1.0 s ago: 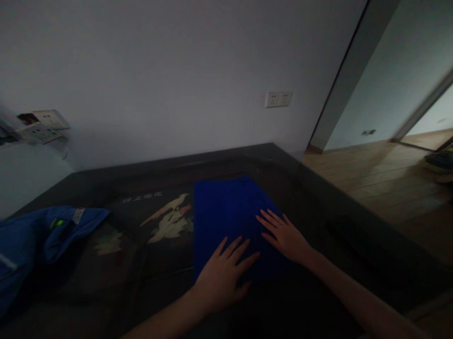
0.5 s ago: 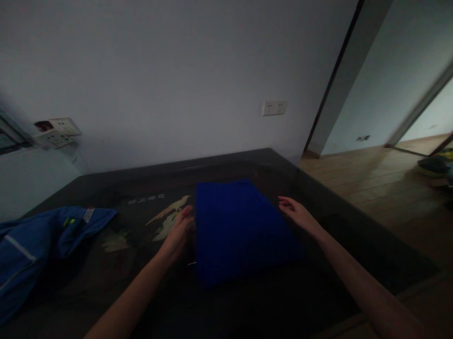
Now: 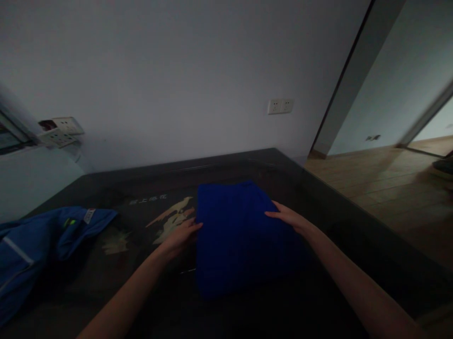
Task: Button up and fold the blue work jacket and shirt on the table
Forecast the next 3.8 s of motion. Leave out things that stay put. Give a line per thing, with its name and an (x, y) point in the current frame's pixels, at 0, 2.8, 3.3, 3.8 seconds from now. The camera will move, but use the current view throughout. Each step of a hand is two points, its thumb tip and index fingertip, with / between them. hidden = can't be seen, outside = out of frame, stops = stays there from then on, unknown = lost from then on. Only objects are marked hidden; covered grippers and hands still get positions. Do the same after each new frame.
folded dark blue work jacket: (239, 231) (238, 180) stops
light blue work shirt with neon stripes: (42, 248) (42, 248) (27, 258) (97, 235)
left hand: (205, 223)/(207, 218) (69, 222)/(74, 205) (47, 261)/(15, 259) (133, 221)/(131, 211)

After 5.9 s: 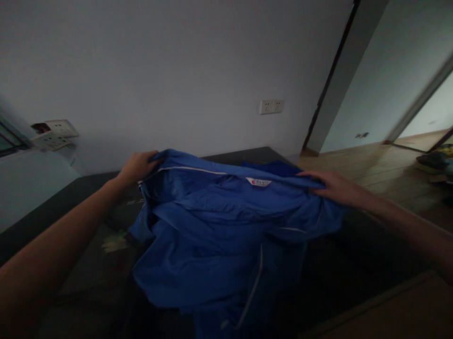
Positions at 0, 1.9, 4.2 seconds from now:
light blue work shirt with neon stripes: (226, 235) (186, 207) (220, 242)
left hand: (156, 154)/(151, 153) (64, 127)/(49, 135) (120, 220)/(122, 205)
right hand: (308, 189)/(298, 175) (234, 97)/(242, 96) (306, 199)/(311, 196)

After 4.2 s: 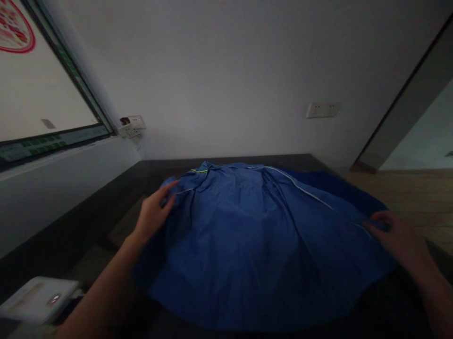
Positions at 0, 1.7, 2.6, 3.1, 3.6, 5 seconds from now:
light blue work shirt with neon stripes: (251, 240) (232, 242) (233, 238) (232, 238) (233, 227) (233, 232)
left hand: (174, 198)/(175, 186) (170, 287)/(181, 283) (229, 195)/(229, 193) (226, 183)/(225, 183) (233, 187)/(232, 185) (234, 190)/(234, 190)
right hand: (361, 220)/(368, 219) (272, 287)/(261, 285) (241, 189)/(245, 190) (244, 186)/(244, 185) (239, 184)/(239, 185) (237, 187)/(237, 188)

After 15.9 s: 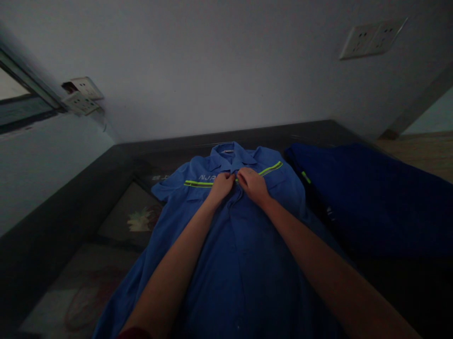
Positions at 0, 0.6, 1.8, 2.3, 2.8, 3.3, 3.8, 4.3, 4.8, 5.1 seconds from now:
light blue work shirt with neon stripes: (235, 240) (236, 239) (234, 239) (237, 246) (236, 263) (237, 264) (240, 265) (239, 261) stops
left hand: (234, 175)/(234, 185) (235, 175)/(236, 181) (229, 172)/(230, 179) (231, 175)/(231, 179) (223, 210)/(230, 204) (228, 212)/(228, 208) (235, 207)/(235, 205) stops
right hand: (238, 175)/(237, 179) (240, 173)/(241, 178) (237, 179)/(236, 178) (238, 184)/(238, 185) (234, 215)/(233, 206) (241, 207)/(239, 205) (243, 203)/(243, 197) (240, 206)/(241, 202) stops

